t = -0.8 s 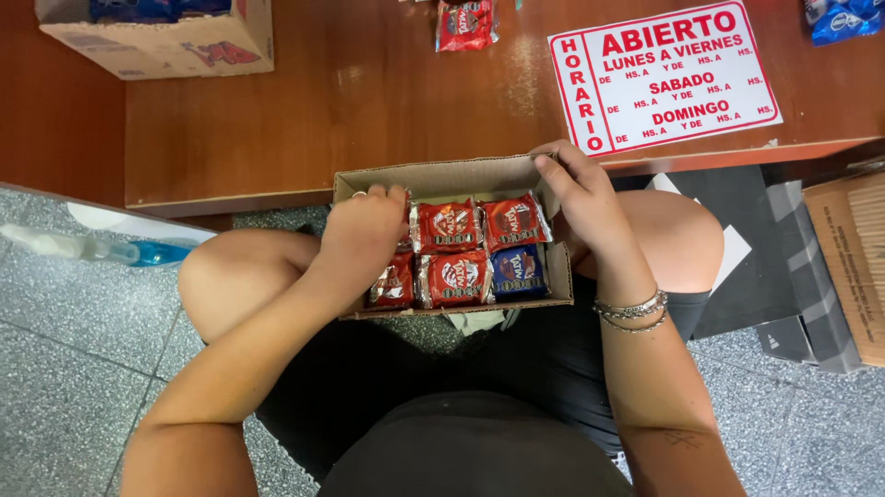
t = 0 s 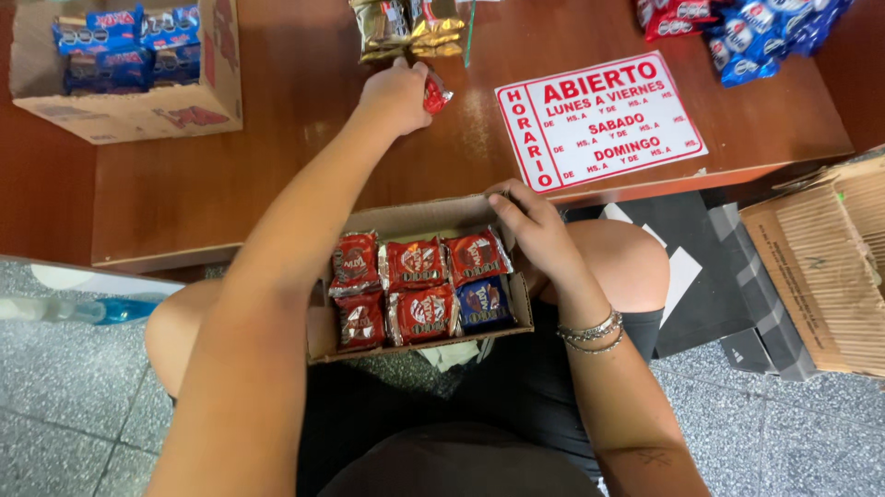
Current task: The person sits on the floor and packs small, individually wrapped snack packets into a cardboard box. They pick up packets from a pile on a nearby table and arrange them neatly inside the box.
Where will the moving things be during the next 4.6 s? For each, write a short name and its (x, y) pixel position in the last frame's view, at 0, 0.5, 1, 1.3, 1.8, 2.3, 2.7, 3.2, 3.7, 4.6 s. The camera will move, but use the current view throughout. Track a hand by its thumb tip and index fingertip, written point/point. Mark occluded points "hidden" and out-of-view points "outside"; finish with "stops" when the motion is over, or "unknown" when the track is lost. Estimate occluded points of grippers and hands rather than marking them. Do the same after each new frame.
small cardboard box of red snack packets: (419, 279) (418, 275) (419, 278) (415, 293) (338, 225) (283, 119) (277, 81) (278, 31) (277, 63) (277, 63)
red snack packet: (433, 94) (364, 319) (332, 321) outside outside outside outside outside hidden hidden
red and white opening hours sign: (602, 121) (602, 121) (602, 121) (602, 121) (602, 121) (602, 121) (602, 121) (602, 121) (602, 121) (637, 116)
left hand: (431, 128)/(424, 86) (388, 339)/(359, 307) (393, 365)/(388, 331) (377, 375)/(377, 373) (257, 251)/(263, 242) (174, 145)/(151, 112) (258, 165)/(214, 116) (255, 107)/(218, 51) (304, 136)/(257, 82) (439, 252)/(450, 251)
right hand: (496, 205)/(489, 209) (491, 205)/(484, 203) (490, 212)/(487, 210) (499, 220)/(495, 219) (435, 241)/(425, 229) (345, 211)/(365, 195) (329, 159)/(342, 135) (308, 80)/(322, 61) (408, 159)/(426, 107) (735, 227)/(721, 206)

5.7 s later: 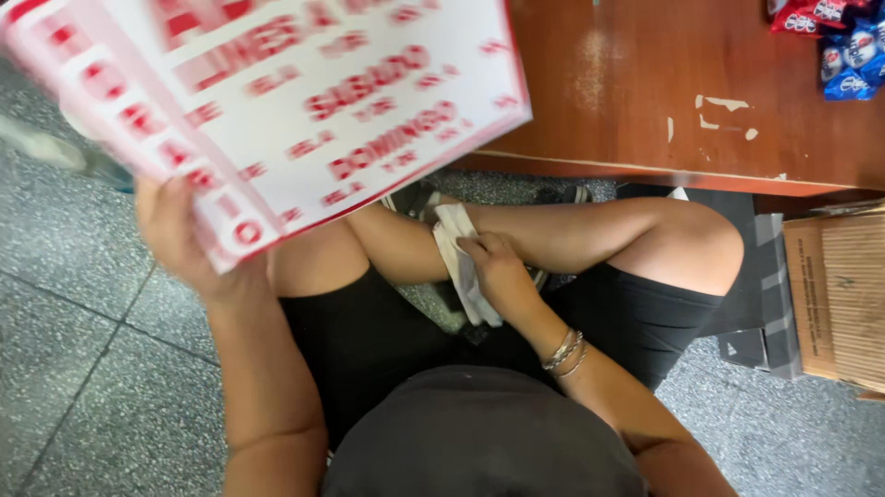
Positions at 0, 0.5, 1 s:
red and white opening hours sign: (283, 83) (46, 270) hidden
white cleaning cloth: (463, 262) (222, 75) (494, 57)
left hand: (194, 164)/(189, 121) outside unknown
right hand: (475, 268)/(459, 242) (218, 125)/(206, 89) (482, 135)/(476, 60)

